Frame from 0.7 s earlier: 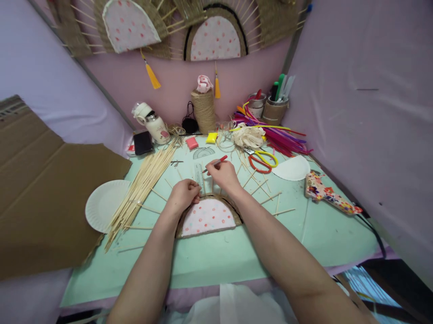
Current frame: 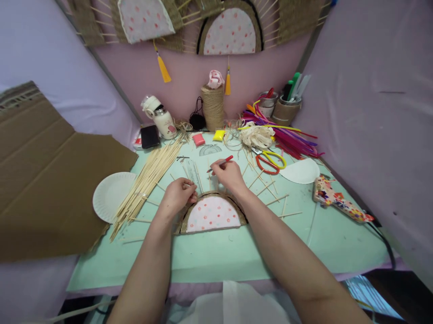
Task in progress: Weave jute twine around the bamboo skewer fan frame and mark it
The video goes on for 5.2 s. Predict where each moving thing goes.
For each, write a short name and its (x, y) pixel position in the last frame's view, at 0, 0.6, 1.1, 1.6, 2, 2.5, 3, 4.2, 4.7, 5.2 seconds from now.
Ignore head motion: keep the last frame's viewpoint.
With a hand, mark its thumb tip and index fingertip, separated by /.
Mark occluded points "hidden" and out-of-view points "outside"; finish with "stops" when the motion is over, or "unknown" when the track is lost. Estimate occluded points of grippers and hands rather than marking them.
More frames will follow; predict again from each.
red pen: (221, 164) (218, 166) (216, 167) (214, 169) stops
right hand: (214, 165)/(211, 171) (212, 167)/(209, 174) (211, 168)/(207, 175) (208, 170)/(204, 172) (208, 170)/(204, 176) stops

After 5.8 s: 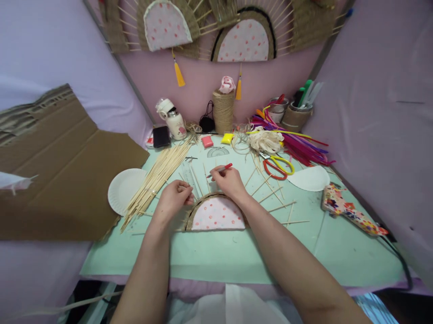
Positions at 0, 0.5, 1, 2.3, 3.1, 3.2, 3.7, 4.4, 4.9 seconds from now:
red pen: (221, 170) (219, 171) (218, 173) (213, 177) stops
right hand: (214, 173)/(210, 177) (212, 174)/(208, 178) (211, 175)/(208, 180) (205, 178)/(202, 180) stops

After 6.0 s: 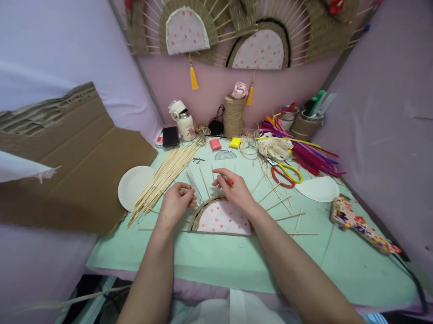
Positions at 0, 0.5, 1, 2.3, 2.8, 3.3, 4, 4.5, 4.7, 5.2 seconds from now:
red pen: (225, 178) (224, 214) (231, 188) (224, 173) (222, 174) (220, 175) stops
clear plastic ruler: (192, 185) (191, 186) (200, 178) stops
left hand: (197, 189)/(192, 190) (198, 191)/(193, 191) (205, 190)/(202, 189) stops
right hand: (218, 178)/(211, 174) (214, 233)/(212, 208) (221, 194)/(218, 176) (216, 171)/(213, 176) (215, 173)/(212, 179) (213, 174)/(211, 182) stops

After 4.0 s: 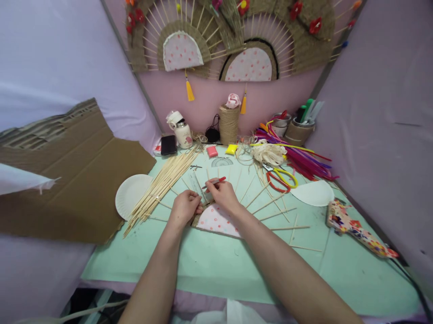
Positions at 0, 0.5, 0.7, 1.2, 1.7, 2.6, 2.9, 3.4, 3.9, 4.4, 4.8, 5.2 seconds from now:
red pen: (214, 183) (214, 183) (214, 183) (214, 183) (214, 183) (214, 183) (214, 183) (217, 181) (216, 182) (215, 184) (215, 184) (213, 206)
clear plastic ruler: (196, 186) (196, 186) (196, 186) (196, 187) (196, 187) (196, 187) (196, 187) (189, 193) stops
left hand: (202, 197)/(200, 198) (202, 197)/(200, 198) (202, 197)/(199, 198) (202, 197)/(199, 198) (203, 197)/(200, 198) (202, 197)/(200, 198) (203, 197)/(200, 198) (193, 198)/(188, 199) stops
right hand: (207, 183)/(205, 191) (207, 183)/(205, 192) (207, 183)/(205, 192) (207, 183)/(206, 192) (207, 183)/(205, 191) (207, 183)/(206, 192) (207, 183)/(206, 191) (210, 180)/(206, 184) (209, 182)/(206, 186) (208, 183)/(205, 187) (207, 184)/(205, 187) (207, 223)/(203, 205)

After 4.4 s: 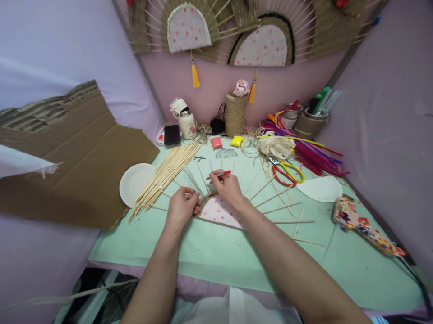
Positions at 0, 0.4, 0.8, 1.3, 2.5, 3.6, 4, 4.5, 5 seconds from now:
red pen: (219, 176) (219, 175) (216, 197) (219, 202) (221, 170) (219, 167) (218, 168) (217, 167) (234, 154)
clear plastic ruler: (193, 184) (192, 185) (191, 183) (189, 181) (191, 173) (197, 173) stops
left hand: (200, 193)/(195, 193) (199, 194)/(193, 192) (199, 193)/(193, 191) (199, 190)/(194, 189) (194, 173)/(190, 171) (201, 179)/(197, 175) stops
right hand: (211, 174)/(208, 178) (211, 175)/(208, 178) (210, 213)/(206, 196) (215, 220)/(209, 197) (216, 172)/(213, 159) (212, 167)/(210, 173) (210, 168)/(209, 172) (210, 166)/(207, 168) (228, 149)/(223, 153)

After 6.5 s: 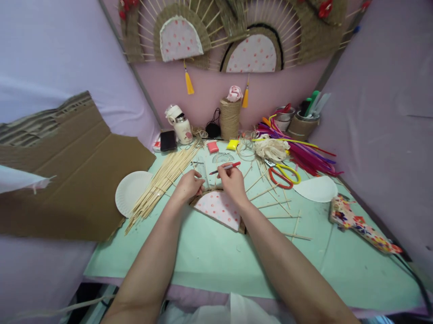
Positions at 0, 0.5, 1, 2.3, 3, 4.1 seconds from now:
red pen: (226, 168) (225, 170) (223, 170) (220, 173) stops
left hand: (204, 180)/(202, 177) (204, 182)/(202, 179) (205, 182)/(203, 179) (204, 182)/(203, 179) (204, 181)/(202, 178) (198, 185)/(196, 183)
right hand: (220, 167)/(218, 172) (219, 168)/(217, 174) (218, 169)/(216, 172) (215, 170)/(213, 173) (216, 171)/(213, 173) (212, 173)/(210, 177)

